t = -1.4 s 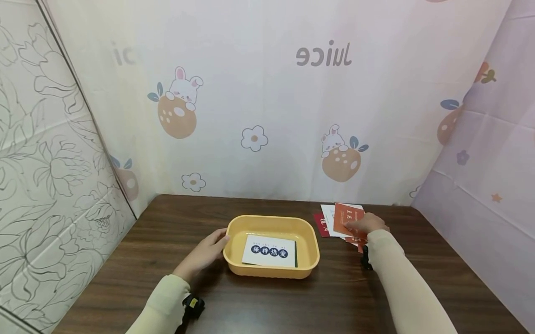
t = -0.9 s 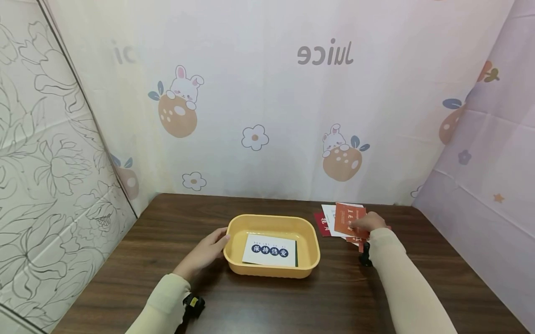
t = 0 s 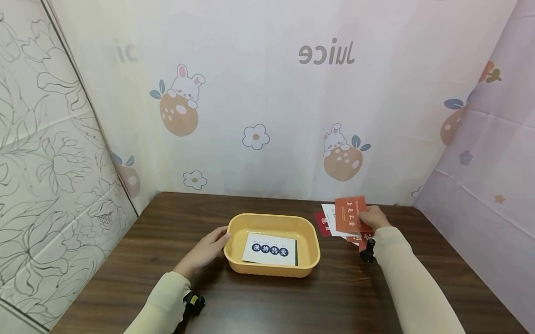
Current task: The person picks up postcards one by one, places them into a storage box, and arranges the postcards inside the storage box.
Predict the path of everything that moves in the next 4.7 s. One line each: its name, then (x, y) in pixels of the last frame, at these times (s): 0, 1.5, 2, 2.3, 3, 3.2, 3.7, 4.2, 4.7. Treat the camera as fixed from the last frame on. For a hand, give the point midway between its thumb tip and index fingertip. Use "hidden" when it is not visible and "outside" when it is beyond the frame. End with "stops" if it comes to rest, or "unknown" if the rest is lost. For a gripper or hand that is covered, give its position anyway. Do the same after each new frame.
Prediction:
orange postcard with white Chinese text: (353, 215) (343, 203) (335, 203) (331, 204) (319, 207) (311, 209) (299, 212) (290, 217) (281, 226)
right hand: (369, 218) (363, 194) (354, 190) (348, 190) (334, 191) (324, 192) (310, 195) (298, 201) (289, 210)

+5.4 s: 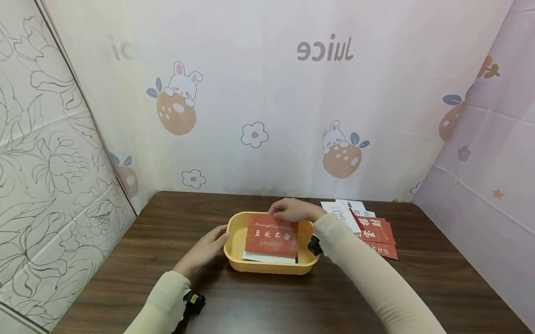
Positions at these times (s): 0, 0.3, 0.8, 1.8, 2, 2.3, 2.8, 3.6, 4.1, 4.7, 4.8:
orange postcard with white Chinese text: (272, 236) (271, 240) (270, 243) (269, 249) stops
right hand: (279, 219) (278, 223) (276, 228) (273, 232) (274, 232) (276, 231) (291, 218) (327, 210) (347, 211) (357, 217) (358, 217)

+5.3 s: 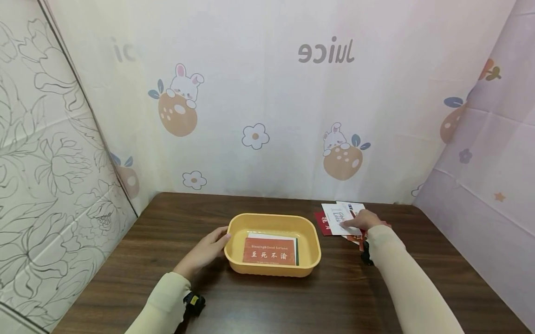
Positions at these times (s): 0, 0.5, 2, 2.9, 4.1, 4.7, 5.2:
white Good Luck postcard: (341, 219) (341, 219) (340, 213) (334, 207) (312, 201) (297, 207) (288, 218)
right hand: (361, 225) (360, 226) (359, 207) (354, 198) (331, 188) (314, 195) (302, 204)

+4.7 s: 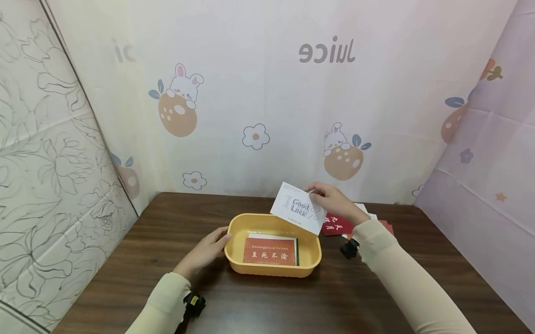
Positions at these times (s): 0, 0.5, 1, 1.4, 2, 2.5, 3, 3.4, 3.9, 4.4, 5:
white Good Luck postcard: (298, 208) (289, 219) (280, 229) (274, 235) (271, 243) (271, 248) (270, 252) stops
right hand: (315, 195) (303, 204) (291, 214) (285, 220) (280, 229) (279, 232) (277, 236) (279, 236) (288, 224) (312, 212) (343, 214)

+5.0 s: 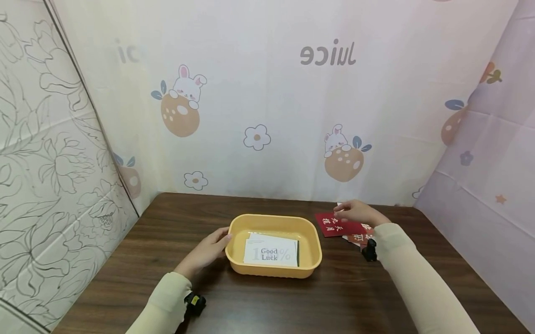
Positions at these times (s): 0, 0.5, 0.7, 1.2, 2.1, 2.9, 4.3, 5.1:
dark red postcard with white Chinese text: (341, 225) (341, 225) (341, 225) (339, 224) (339, 221) (347, 216) (328, 194) (308, 200)
right hand: (343, 215) (359, 219) (360, 220) (361, 224) (360, 225) (366, 206) (347, 180) (319, 183)

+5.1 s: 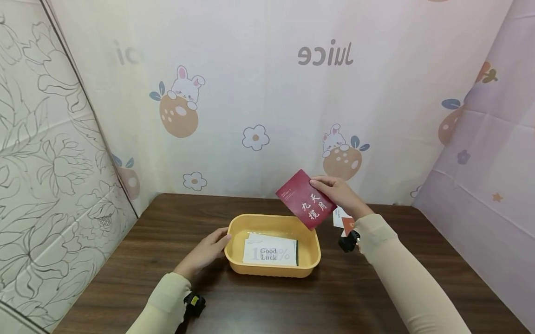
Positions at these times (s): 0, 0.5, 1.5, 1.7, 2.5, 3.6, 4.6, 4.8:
dark red postcard with white Chinese text: (307, 199) (290, 212) (276, 232) (274, 237) (272, 247) (272, 251) stops
right hand: (318, 183) (298, 195) (280, 218) (277, 223) (276, 232) (277, 233) (300, 223) (311, 220)

